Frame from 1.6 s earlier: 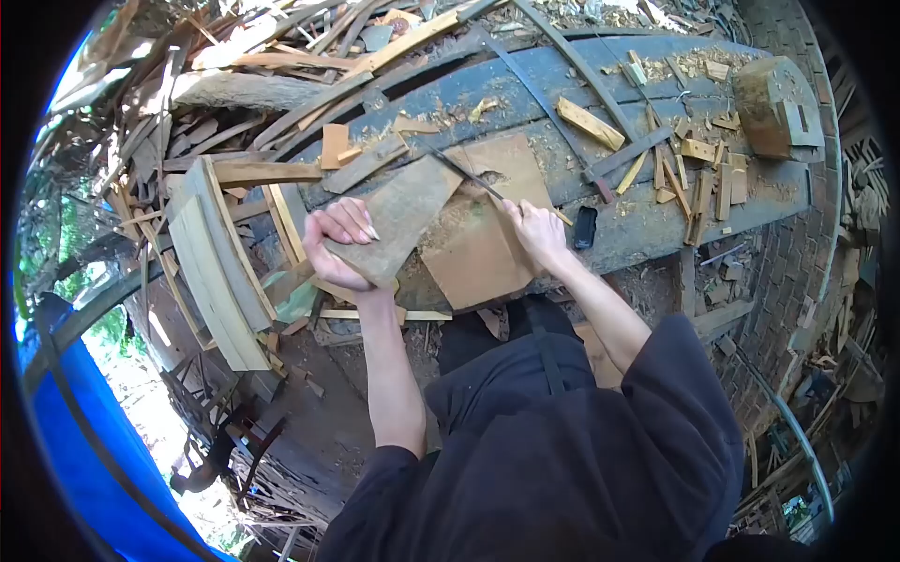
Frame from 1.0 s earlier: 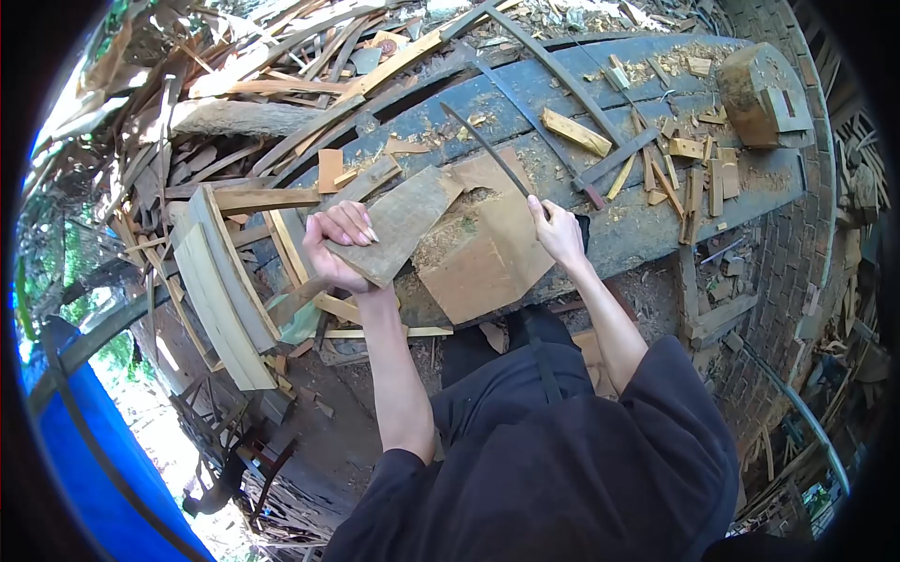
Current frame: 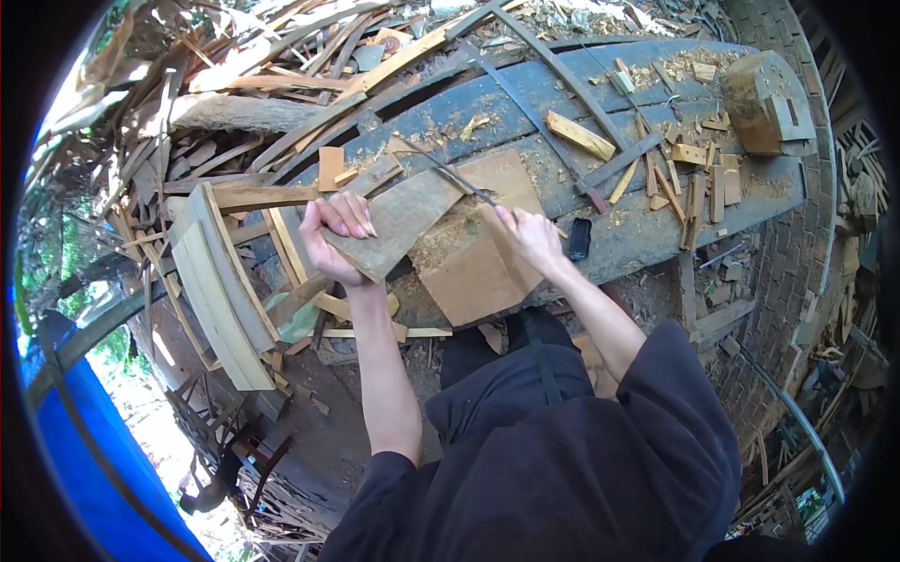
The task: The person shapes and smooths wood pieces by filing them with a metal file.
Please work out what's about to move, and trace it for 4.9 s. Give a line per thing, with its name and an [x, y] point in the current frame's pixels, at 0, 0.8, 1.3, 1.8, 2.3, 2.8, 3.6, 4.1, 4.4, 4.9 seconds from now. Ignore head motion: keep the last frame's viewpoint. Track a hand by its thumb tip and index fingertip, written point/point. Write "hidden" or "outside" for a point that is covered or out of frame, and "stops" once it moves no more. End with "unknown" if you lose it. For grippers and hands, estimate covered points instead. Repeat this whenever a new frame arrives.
long dark metal blade tool: [453, 173] [449, 177] [429, 155] [466, 189] [471, 173] [459, 151] [448, 159] [468, 181] [474, 193] [480, 167]
left hand: [307, 205]/[337, 233] [307, 217]/[337, 241] [312, 215]/[342, 240] [315, 220]/[346, 246] [311, 221]/[341, 245] [313, 221]/[346, 248] [320, 217]/[350, 244] stops
right hand: [500, 209]/[518, 224] [497, 210]/[518, 225] [493, 207]/[508, 220] [505, 213]/[521, 230] [506, 211]/[525, 229] [511, 215]/[526, 233] [503, 213]/[522, 227] [507, 210]/[525, 228] [509, 215]/[528, 231] [520, 203]/[537, 221]

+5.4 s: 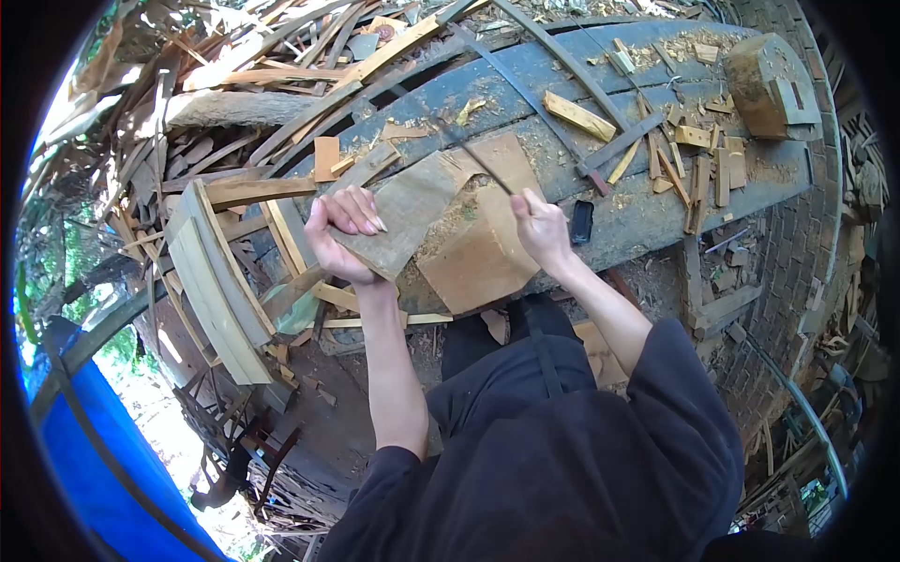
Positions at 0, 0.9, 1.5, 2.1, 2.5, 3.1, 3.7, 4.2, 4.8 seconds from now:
long dark metal blade tool: [468, 150] [460, 165] [476, 147] [447, 158] [461, 124] [488, 158] [482, 177] [491, 144] [470, 166]
right hand: [510, 198]/[523, 210] [507, 195]/[526, 211] [513, 193]/[527, 211] [509, 198]/[527, 211] [514, 187]/[526, 207] [516, 181]/[535, 203] [512, 201]/[528, 219] [524, 176]/[537, 198] [512, 200]/[527, 219]

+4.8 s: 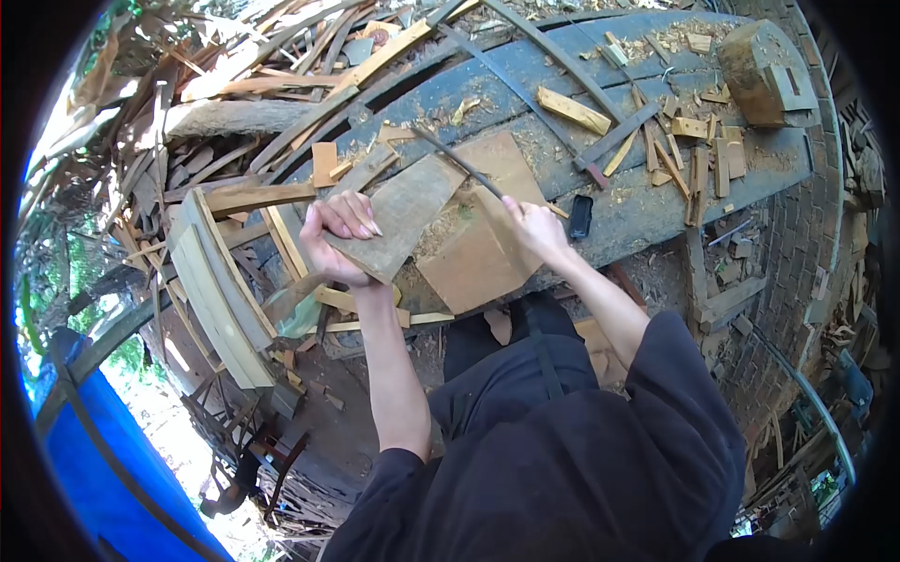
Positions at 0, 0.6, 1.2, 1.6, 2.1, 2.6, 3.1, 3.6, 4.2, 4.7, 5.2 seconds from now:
long dark metal blade tool: [464, 164] [467, 146] [445, 161] [456, 170] [455, 128] [447, 146] [444, 155] [467, 157] [447, 150] [466, 178] [440, 128]
flat wooden plank with trimmed end: [398, 215] [380, 212] [375, 203] [373, 208] [382, 215] [388, 213] [389, 213] [392, 214] [392, 220] stops
left hand: [304, 210]/[338, 233] [282, 211]/[318, 229] [282, 193]/[319, 213] [280, 200]/[314, 218] [288, 215]/[324, 232] [297, 215]/[337, 231] [299, 217]/[339, 232] [295, 219]/[335, 234] [299, 226]/[341, 239] [290, 234]/[332, 246] [295, 237]/[337, 247]
right hand: [508, 197]/[524, 215] [514, 190]/[532, 217] [490, 188]/[513, 208] [489, 194]/[511, 212] [506, 179]/[523, 203] [499, 194]/[518, 215] [489, 198]/[503, 216] [506, 189]/[527, 211] [499, 206]/[511, 222] [499, 197]/[520, 216] [496, 192]/[514, 214]

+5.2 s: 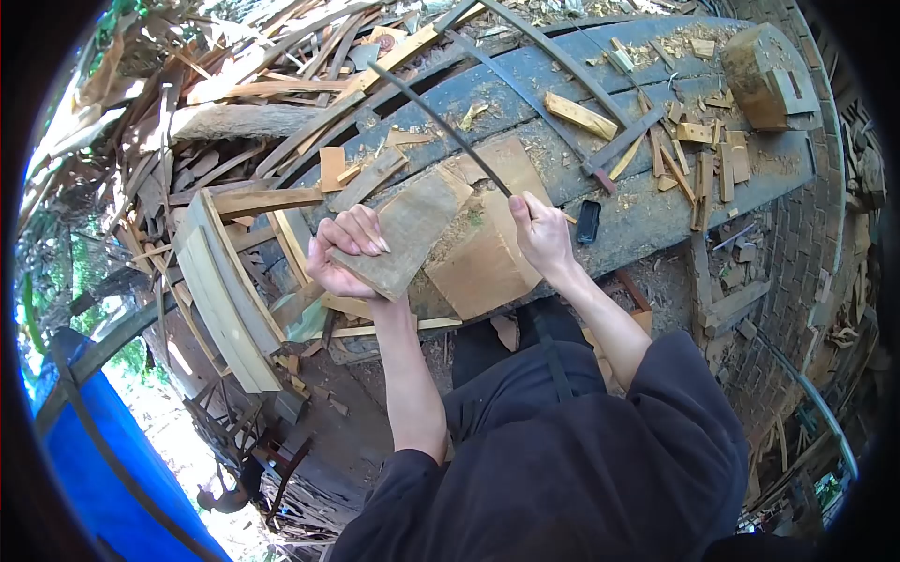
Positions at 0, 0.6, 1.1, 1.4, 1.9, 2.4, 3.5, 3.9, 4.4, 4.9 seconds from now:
long dark metal blade tool: [453, 133] [469, 126] [472, 186] [451, 146] [461, 123] [450, 145] [472, 186] [478, 184] [464, 139] [474, 188]
left hand: [308, 241]/[352, 251] [304, 242]/[349, 250] [303, 230]/[350, 240] [301, 243]/[346, 249] [300, 249]/[347, 252] [298, 255]/[343, 256] [305, 258]/[348, 260] [301, 257]/[345, 259] [302, 261]/[345, 262] [306, 264]/[350, 265]
right hand: [508, 197]/[525, 219] [522, 186]/[536, 211] [503, 206]/[524, 224] [505, 201]/[512, 214] [516, 179]/[530, 206] [502, 196]/[515, 216] [506, 210]/[525, 226] [514, 209]/[534, 225] [518, 193]/[534, 212] [507, 213]/[528, 226]

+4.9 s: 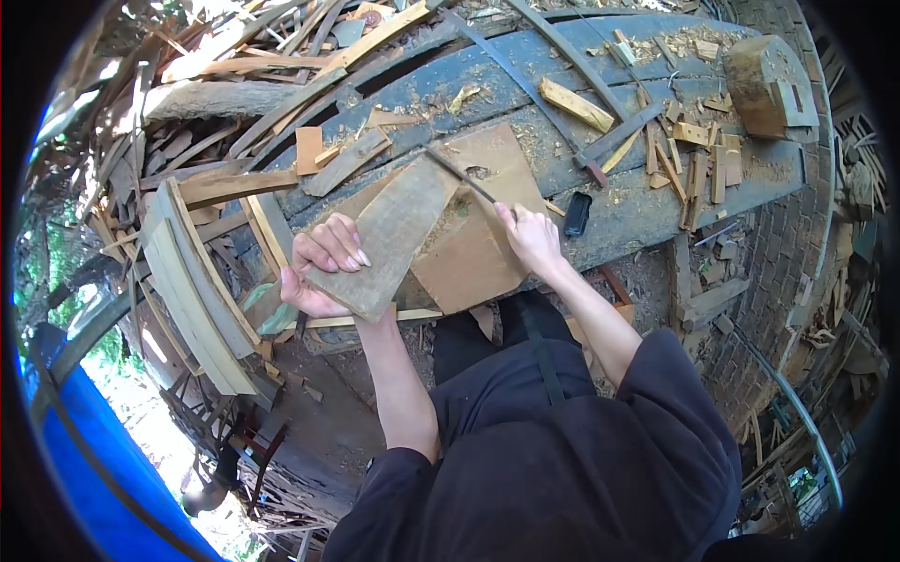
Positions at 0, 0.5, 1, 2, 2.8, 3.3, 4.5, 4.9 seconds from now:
long dark metal blade tool: [464, 177] [466, 153] [481, 172] [454, 121] [525, 90] [501, 200] stops
flat wooden plank with trimmed end: [385, 235] [387, 231] [386, 235] [390, 232] [343, 275] [344, 369] [332, 482] [343, 456]
left hand: [281, 269]/[331, 270] [281, 272]/[330, 270] [280, 275]/[329, 272] [278, 270]/[328, 269] [196, 360]/[227, 380] [195, 407]/[221, 430] [333, 516]/[316, 516] [384, 500]/[360, 506]
right hand: [498, 206]/[518, 220] [506, 191]/[525, 209] [511, 205]/[520, 219] [514, 199]/[522, 217] [560, 124]/[585, 130] [529, 243]/[473, 208] [402, 468]/[378, 410] [394, 398]/[353, 346]

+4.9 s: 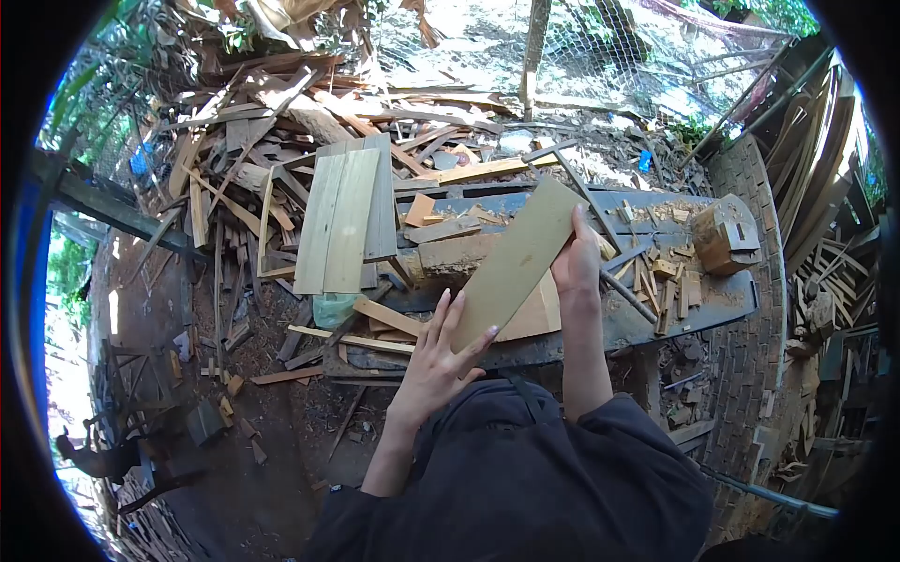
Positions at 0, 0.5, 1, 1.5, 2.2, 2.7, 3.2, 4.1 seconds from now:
flat wooden plank with trimmed end: [517, 264] [506, 251] [401, 233] [392, 226] [390, 225] [400, 224] [399, 223] [369, 178]
left hand: [486, 372]/[498, 326] [455, 320]/[444, 299] [370, 302]/[375, 298] [356, 291]/[366, 291] [358, 288]/[370, 291] [339, 160]/[342, 157] [371, 154]/[368, 150] [320, 189]/[319, 169]
right hand: [581, 205]/[563, 195] [561, 180]/[551, 171] [420, 154]/[417, 152] [410, 151]/[404, 154] [386, 152]/[392, 149] [385, 148]/[396, 152] [386, 147]/[395, 151] [357, 179]/[370, 160]

